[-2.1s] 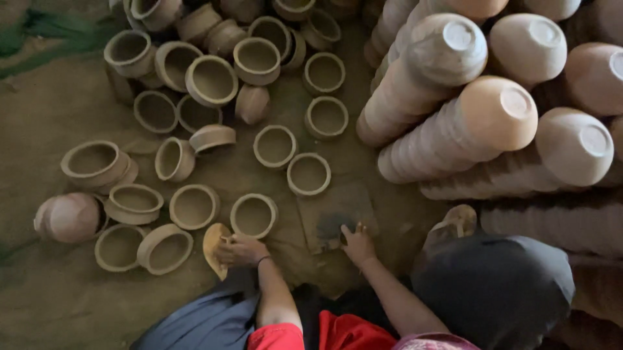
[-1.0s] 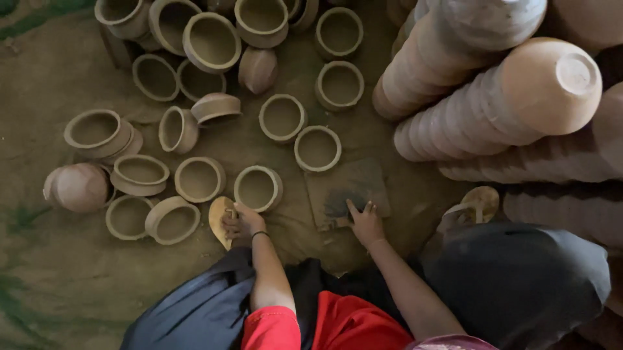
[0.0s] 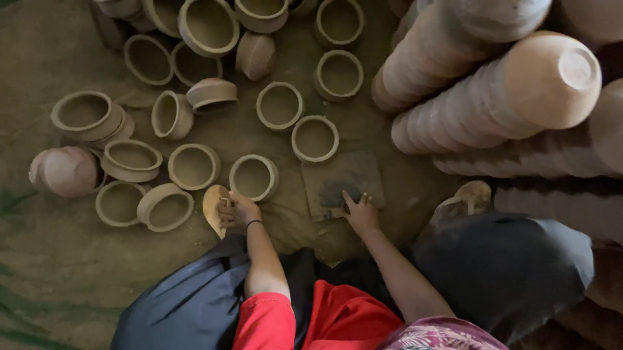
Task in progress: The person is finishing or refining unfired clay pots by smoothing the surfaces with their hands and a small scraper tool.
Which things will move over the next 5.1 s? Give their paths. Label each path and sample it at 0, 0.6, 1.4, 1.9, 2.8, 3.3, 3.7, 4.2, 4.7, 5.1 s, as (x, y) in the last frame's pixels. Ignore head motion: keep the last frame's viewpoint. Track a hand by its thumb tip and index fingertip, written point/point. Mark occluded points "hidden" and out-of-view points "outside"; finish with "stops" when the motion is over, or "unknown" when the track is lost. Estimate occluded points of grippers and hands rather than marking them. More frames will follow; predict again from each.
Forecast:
small unfired clay pot: (165, 207) (165, 207) (181, 191) (353, 177) (347, 184) (350, 195) (350, 199) (349, 198) (353, 194) (353, 200)
small ring-shaped scraper tool: hidden hidden (369, 196) (390, 187) (392, 191) (377, 191) (368, 181) (371, 180) (375, 179) hidden
left hand: (232, 191)/(220, 205) (227, 188)/(210, 193) (180, 167)/(176, 170) (358, 204)/(366, 195) (358, 213)/(352, 208) (372, 211)/(363, 184) (367, 220)/(365, 198) (365, 221)/(366, 200) (365, 218)/(367, 195) (360, 226)/(365, 211)
right hand: (345, 214)/(345, 190) (355, 218)/(359, 190) (359, 197)/(366, 180) (407, 180)/(390, 179) (408, 185)/(392, 181) (385, 188)/(376, 180) (376, 181)/(365, 175) (360, 169)/(350, 172) (386, 174)/(371, 169) (340, 178)/(335, 179)

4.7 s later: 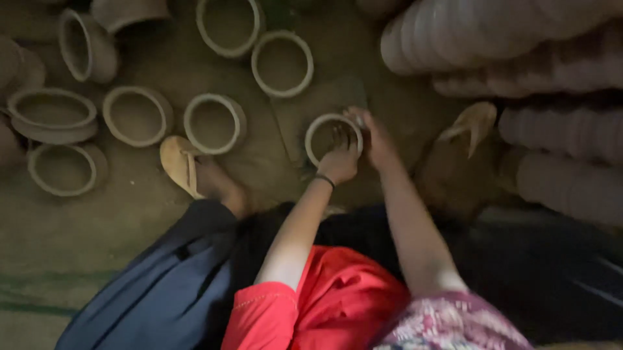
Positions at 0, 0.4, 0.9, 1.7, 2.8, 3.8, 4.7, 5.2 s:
small unfired clay pot: (334, 141) (336, 148) (336, 144) (327, 143) (328, 149) (342, 134) (332, 130) (328, 129)
small ring-shaped scraper tool: (357, 121) hidden hidden (358, 134) hidden hidden (373, 134) (351, 107)
left hand: (351, 164)/(351, 138) (348, 172)/(352, 155) (350, 172)/(354, 160) (361, 150)/(341, 124) (359, 167)/(362, 164) (359, 160)/(358, 153) (357, 142)/(351, 127) (352, 140)/(350, 132)
right hand: (368, 113)/(352, 109) (316, 127)/(311, 127) (340, 120)/(335, 109) (366, 128)/(360, 120) (307, 152)/(302, 147) (363, 103)/(348, 100) (391, 128)/(369, 121) (362, 96)/(343, 98)

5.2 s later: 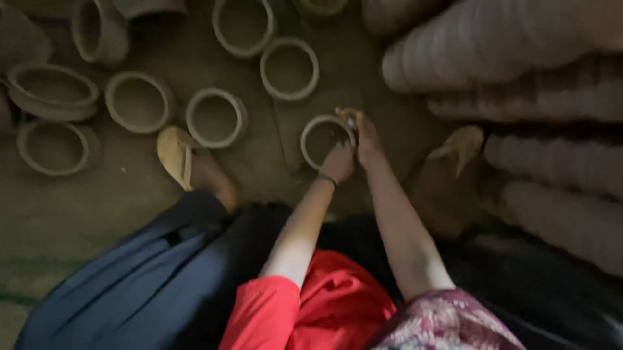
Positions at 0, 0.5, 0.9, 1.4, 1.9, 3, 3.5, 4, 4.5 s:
small unfired clay pot: (327, 142) (328, 143) (325, 147) (326, 144) (328, 147) (318, 140) (324, 144) (327, 117) (372, 130)
small ring-shaped scraper tool: (350, 122) (361, 117) (370, 114) (369, 121) hidden (365, 149) (324, 119) (357, 155) (412, 117)
left hand: (348, 155)/(348, 147) (351, 160)/(350, 151) (348, 160)/(347, 148) (348, 158)/(349, 148) (347, 167)/(348, 154) (347, 143)/(338, 134) (303, 129)/(302, 120) (328, 134)/(335, 128) (348, 146)/(359, 162)
right hand: (362, 112)/(344, 113) (353, 121)/(350, 118) (370, 108)/(363, 101) (379, 110)/(367, 105) (353, 117)/(345, 107) (362, 143)/(363, 135) (311, 120)/(313, 102) (351, 151)/(360, 140) (438, 120)/(401, 102)

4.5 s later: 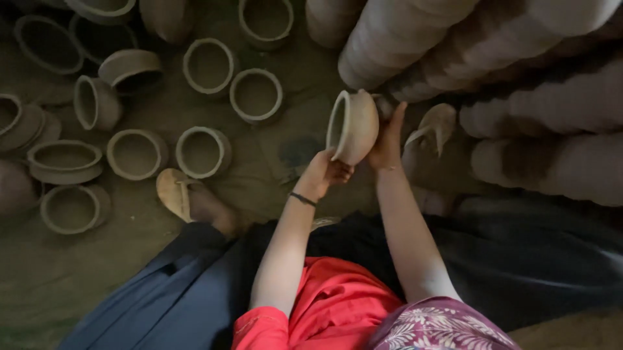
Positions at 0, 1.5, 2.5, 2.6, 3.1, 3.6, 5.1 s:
small unfired clay pot: (352, 127) (349, 162) (351, 152) (362, 154) (355, 150) (341, 139) (363, 158)
small ring-shaped scraper tool: (384, 107) (381, 195) (394, 206) (385, 199) (373, 192) (366, 179) (379, 193)
left hand: (335, 148)/(349, 160) (344, 160)/(341, 176) (304, 136)/(316, 162) (317, 138)/(321, 169) (310, 140)/(312, 175) (286, 113)/(306, 134) (347, 168)/(340, 190)
right hand: (407, 104)/(371, 96) (362, 204)/(383, 156) (373, 213)/(388, 168) (362, 204)/(384, 157) (354, 187)/(378, 149) (339, 184)/(364, 145) (358, 193)/(382, 159)

